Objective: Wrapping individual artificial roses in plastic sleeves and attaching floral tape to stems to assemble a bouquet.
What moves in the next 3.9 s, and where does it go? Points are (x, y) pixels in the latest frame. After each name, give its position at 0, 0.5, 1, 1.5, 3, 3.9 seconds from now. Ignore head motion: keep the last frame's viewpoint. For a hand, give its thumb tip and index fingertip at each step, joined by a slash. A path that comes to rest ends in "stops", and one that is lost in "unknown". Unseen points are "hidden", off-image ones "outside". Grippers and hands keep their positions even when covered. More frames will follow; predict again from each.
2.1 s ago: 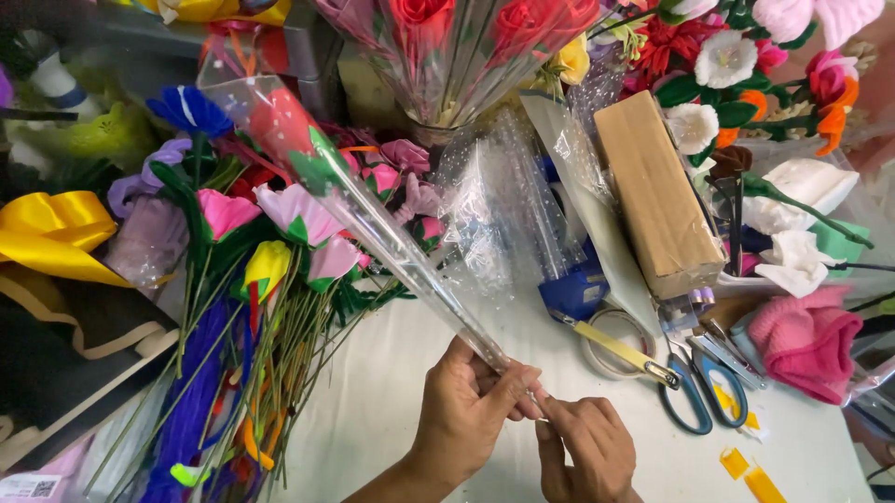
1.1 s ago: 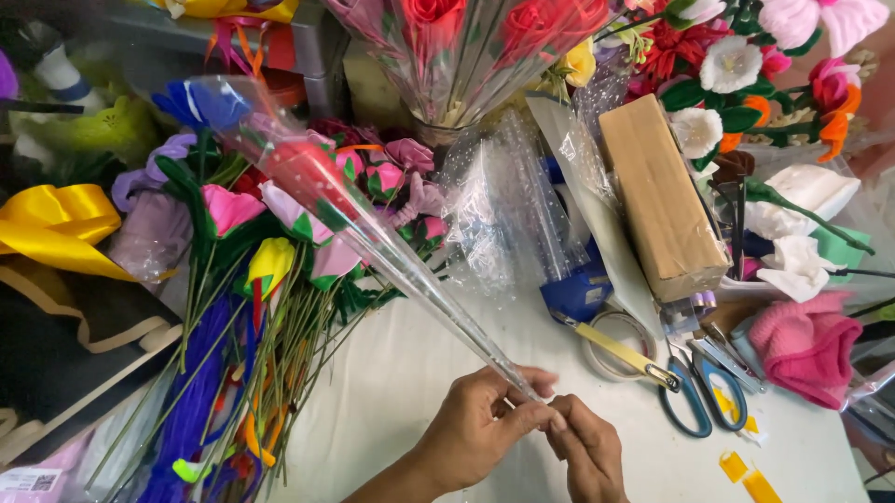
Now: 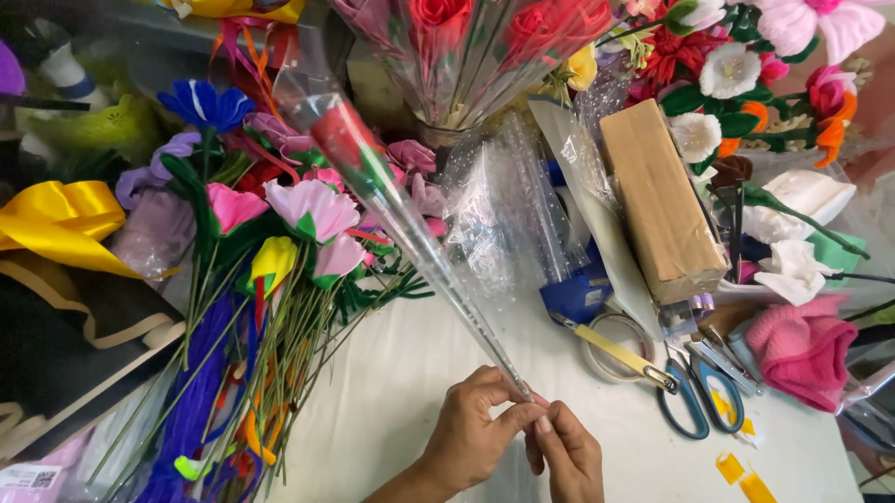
red rose in clear plastic sleeve: (403, 224) (462, 206) (450, 234) (474, 244) (486, 307) (447, 350)
left hand: (540, 403)/(543, 403) (540, 412)/(514, 414) (523, 420)/(531, 437) (515, 429)/(503, 436) (520, 494)/(524, 484) (469, 359)/(475, 336)
right hand: (539, 418)/(522, 423) (534, 432)/(524, 453) (530, 423)/(528, 459) (517, 438)/(505, 465) (500, 412)/(489, 434) (529, 451)/(518, 458)

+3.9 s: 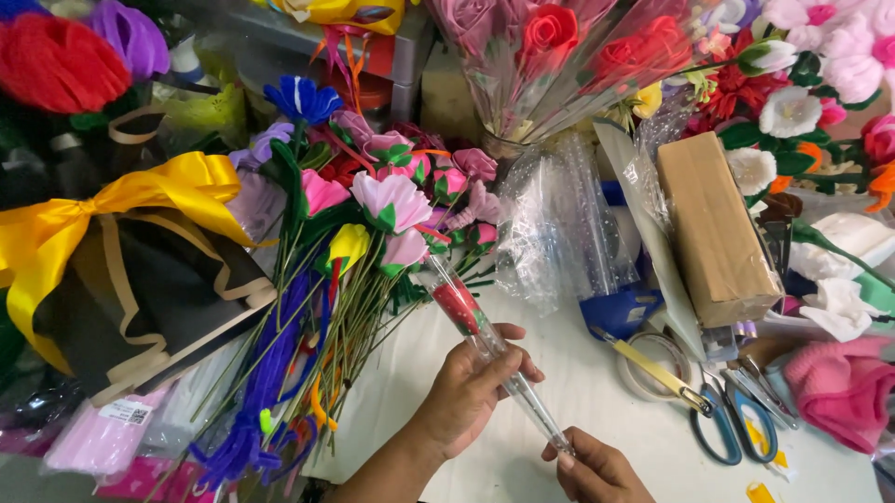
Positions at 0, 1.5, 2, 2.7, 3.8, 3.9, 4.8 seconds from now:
red rose in clear plastic sleeve: (489, 347) (504, 340) (502, 342) (504, 344) (509, 348) (507, 348) (496, 352)
left hand: (518, 354)/(522, 335) (523, 356)/(529, 333) (530, 370)/(527, 359) (536, 372)/(527, 363) (523, 363)/(515, 349) (521, 361)/(512, 349) (507, 357)/(500, 345)
right hand: (557, 454)/(545, 461) (556, 424)/(540, 412) (537, 388)/(545, 378) (542, 387)/(544, 385) (598, 347)/(585, 336) (621, 336)/(611, 323) (661, 294)/(657, 285)

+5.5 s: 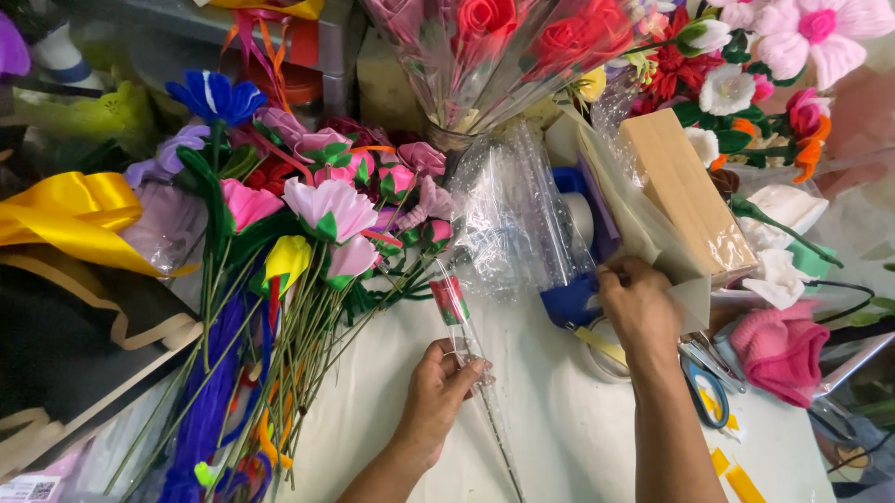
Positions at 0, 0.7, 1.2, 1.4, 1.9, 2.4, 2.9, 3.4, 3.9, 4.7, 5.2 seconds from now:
red rose in clear plastic sleeve: (468, 356) (468, 355) (468, 355) (467, 355) (468, 354) (467, 355) (477, 354) (483, 324) (502, 358) (499, 366) (488, 373)
pack of beige wrapping sheets: (632, 221) (632, 221) (618, 221) (616, 223) (611, 223) stops
left hand: (480, 361)/(471, 347) (478, 360)/(469, 348) (478, 363)/(470, 346) (479, 363)/(471, 347) (478, 363)/(471, 348) (477, 362)/(469, 349) (478, 355)/(482, 329) (482, 314)/(496, 281) (499, 357)/(518, 335) (495, 371)/(513, 349) (486, 375)/(506, 358)
right hand: (605, 272)/(601, 276) (622, 288)/(614, 303) (603, 293)/(613, 318) (598, 296)/(600, 324) (597, 300)/(592, 320) (596, 307)/(608, 329) (577, 387)/(577, 397) (552, 380)/(541, 378) (538, 386)/(518, 387) (529, 394)/(506, 394) (519, 401)/(493, 396)

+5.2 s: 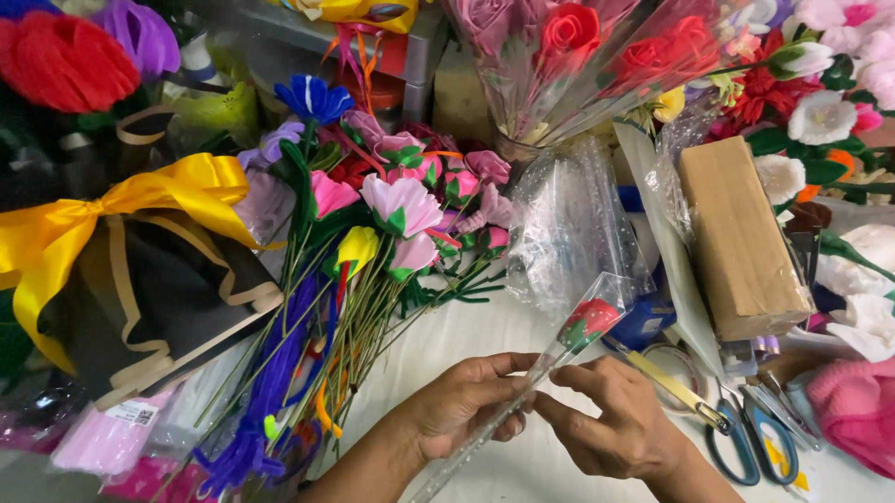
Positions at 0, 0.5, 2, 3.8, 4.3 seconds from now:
red rose in clear plastic sleeve: (531, 377) (527, 378) (515, 378) (498, 317) (514, 314)
left hand: (529, 379)/(550, 366) (523, 381)/(544, 364) (524, 415)/(543, 360) (544, 338)/(538, 336) (512, 330)/(539, 320)
right hand: (561, 408)/(534, 400) (546, 406)/(529, 397) (525, 394)/(524, 369) unknown

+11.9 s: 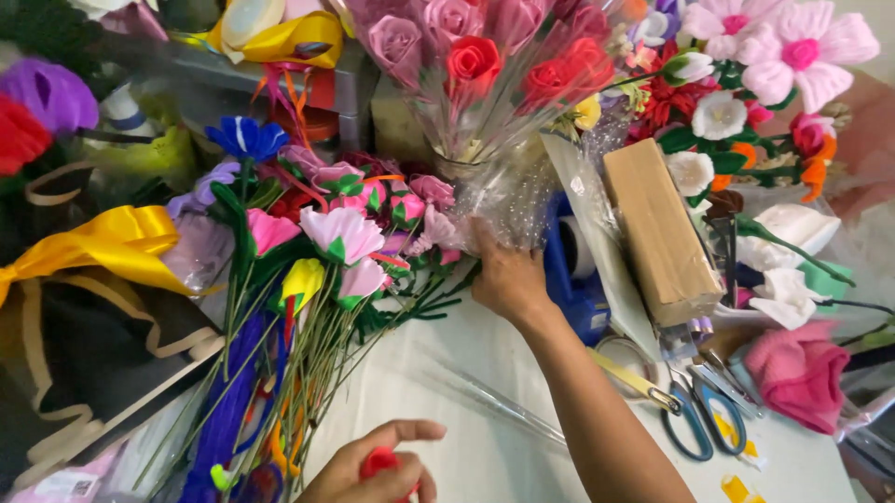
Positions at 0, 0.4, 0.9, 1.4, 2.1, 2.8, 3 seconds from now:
red rose with bare stem: (380, 468) (470, 338) (390, 263) (410, 284) (428, 315) (443, 318) (441, 316)
stack of clear dotted plastic sleeves: (506, 200) (520, 206) (542, 184) (515, 194) (516, 200) (525, 181) (531, 191)
bunch of small pink flowers: (414, 214) (414, 214) (385, 175) (407, 189) stops
left hand: (431, 443)/(451, 422) (489, 314)/(475, 302) (412, 263)/(382, 216) (428, 285)/(405, 244) (442, 317)/(438, 281) (457, 317)/(448, 288) (457, 316)/(447, 287)
right hand: (485, 282)/(474, 220) (506, 269)/(496, 219) (528, 249)/(512, 185) (487, 260)/(467, 199) (485, 276)/(461, 223) (499, 239)/(488, 181) (516, 257)/(500, 209)

